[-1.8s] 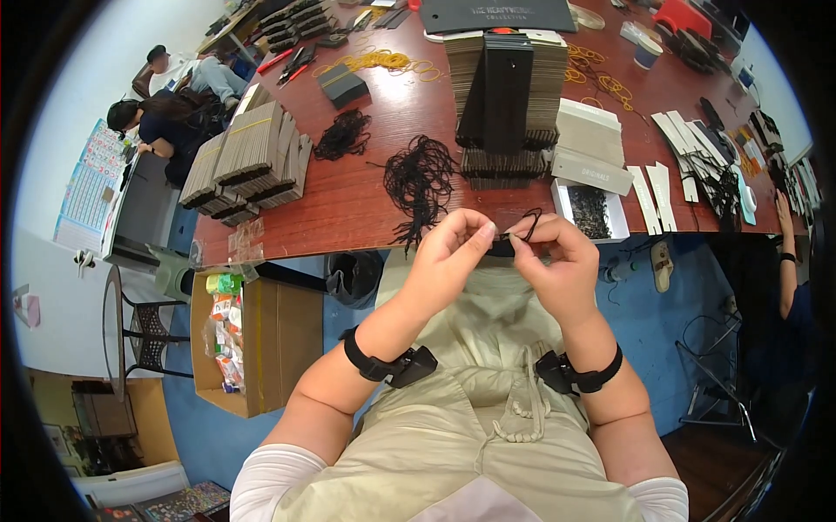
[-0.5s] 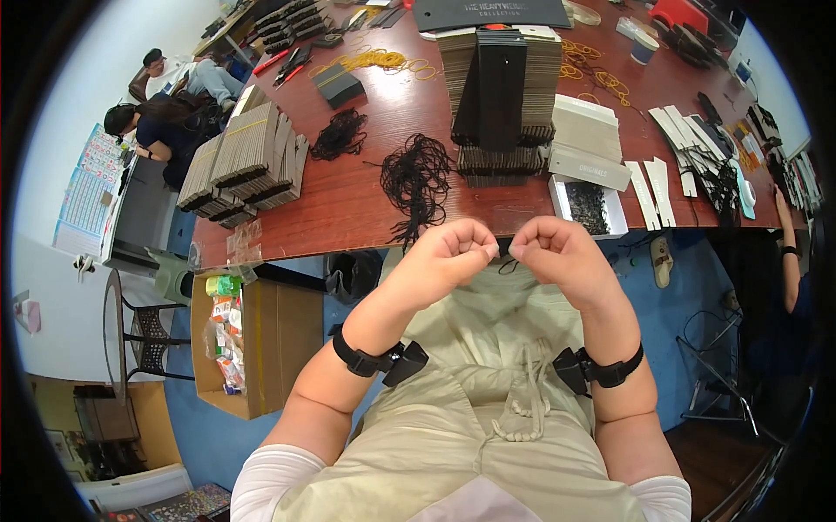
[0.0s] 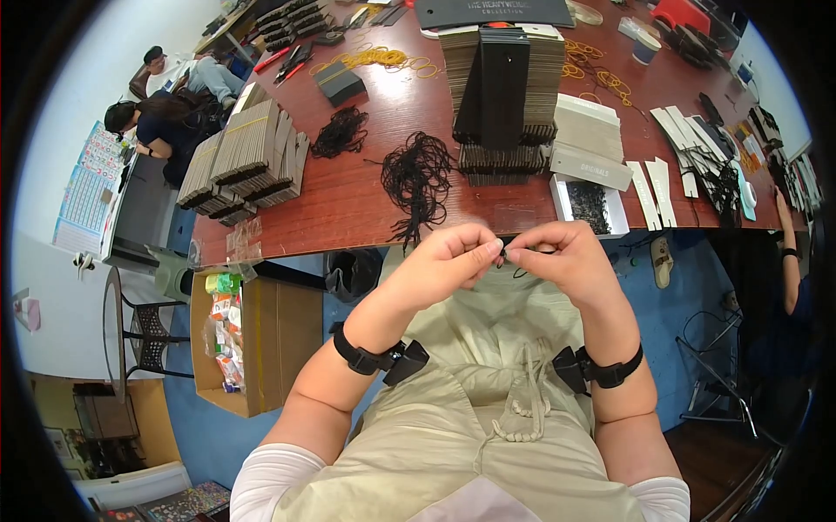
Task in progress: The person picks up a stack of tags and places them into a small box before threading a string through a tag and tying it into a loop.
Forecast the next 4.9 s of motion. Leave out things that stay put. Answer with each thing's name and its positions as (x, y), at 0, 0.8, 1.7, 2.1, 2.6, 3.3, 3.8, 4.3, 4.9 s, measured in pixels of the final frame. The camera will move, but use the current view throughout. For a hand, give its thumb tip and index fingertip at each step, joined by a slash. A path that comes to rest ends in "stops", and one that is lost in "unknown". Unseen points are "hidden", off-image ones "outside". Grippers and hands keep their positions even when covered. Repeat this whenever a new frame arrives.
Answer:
black string loop with seal: (509, 258) (486, 272) (494, 151) (494, 78) (499, 86) (490, 110) (511, 124) (520, 172) (487, 180)
gray paper hang tag: hidden hidden (519, 90) (515, 96) (527, 97) (496, 153) (497, 159) (487, 180) (488, 191)
left hand: (494, 249)/(498, 256) (509, 234)/(515, 257) (504, 132)/(514, 161) (477, 95)/(474, 116) (469, 133)/(467, 141) (471, 147)/(473, 158) (461, 170)/(469, 161) (457, 189)/(464, 169) (459, 167)/(470, 152)
right hand: (514, 255)/(510, 250) (577, 191)/(579, 165) (522, 114)/(533, 88) (504, 109)/(531, 86) (528, 109)/(557, 96) (501, 76)/(498, 90) (548, 68)/(532, 75) (581, 131)/(542, 107) (485, 177)/(471, 154)

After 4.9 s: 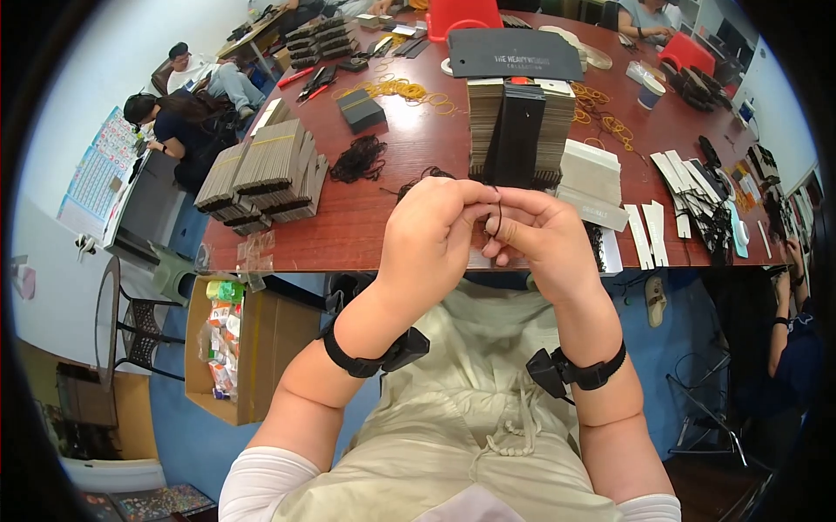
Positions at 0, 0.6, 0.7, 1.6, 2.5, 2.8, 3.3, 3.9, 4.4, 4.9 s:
black string loop with seal: (496, 219) (513, 226) (516, 228) (525, 254) hidden hidden hidden hidden hidden hidden
gray paper hang tag: (495, 229) (494, 238) (491, 242) (498, 257) hidden hidden hidden hidden hidden hidden
black string loop: hidden hidden hidden hidden hidden hidden hidden hidden (397, 207) (501, 261)
left hand: (473, 206)/(484, 194) (494, 256)/(497, 218) (496, 259)/(498, 221) (505, 273)/(517, 234) (444, 243)/(438, 239) (425, 237)/(428, 228) (439, 252)/(444, 226) (416, 234)/(421, 208) (392, 194)/(408, 202) (495, 270)/(494, 295)
right hand: (495, 216)/(484, 194) (530, 205)/(528, 206) (549, 195)/(547, 192) (535, 234)/(545, 259) (612, 240)/(614, 240) (449, 280)/(456, 264) (459, 253)/(463, 245) (559, 232)/(551, 221) (516, 380)/(509, 379) (501, 269)/(490, 259)

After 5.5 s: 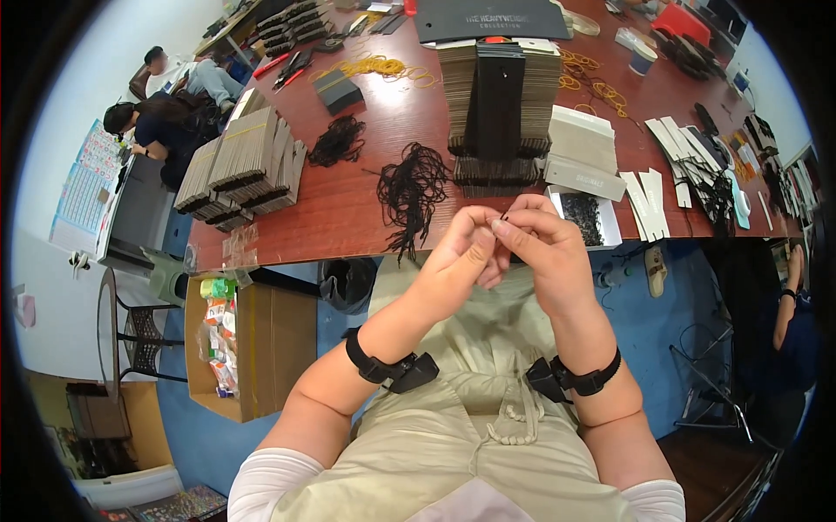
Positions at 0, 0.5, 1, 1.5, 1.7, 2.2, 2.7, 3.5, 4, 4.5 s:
black string loop: (502, 219) (496, 225) (495, 232) (500, 232) (501, 235) (502, 232) (503, 232) (499, 254) (500, 233) (505, 229)
left hand: (479, 234)/(500, 224) (482, 233)/(490, 235) (487, 240)/(492, 242) (489, 239)/(494, 241) (493, 243)/(496, 243) (490, 245)/(495, 246) (493, 250)/(498, 248) (493, 248)/(492, 240) (486, 240)/(483, 236) (483, 247)/(487, 235)
right hand: (500, 233)/(495, 225) (521, 222)/(516, 220) (579, 225)/(574, 225) (558, 222)/(566, 213) (524, 236)/(536, 227) (509, 248)/(514, 233) (506, 243)/(500, 235) (490, 265)/(491, 256) (499, 248)/(502, 244) (509, 240)/(512, 234)

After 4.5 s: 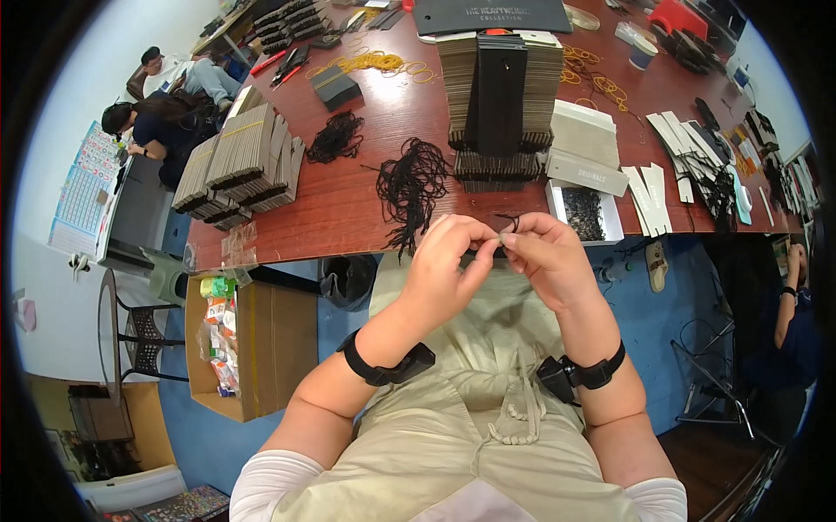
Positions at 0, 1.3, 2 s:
black string loop: (507, 224) (518, 227) (495, 265)
small black seal label: (469, 256) (498, 234) (493, 251)
right hand: (511, 236)/(514, 230) (525, 232)/(533, 230) (509, 246)/(507, 233)

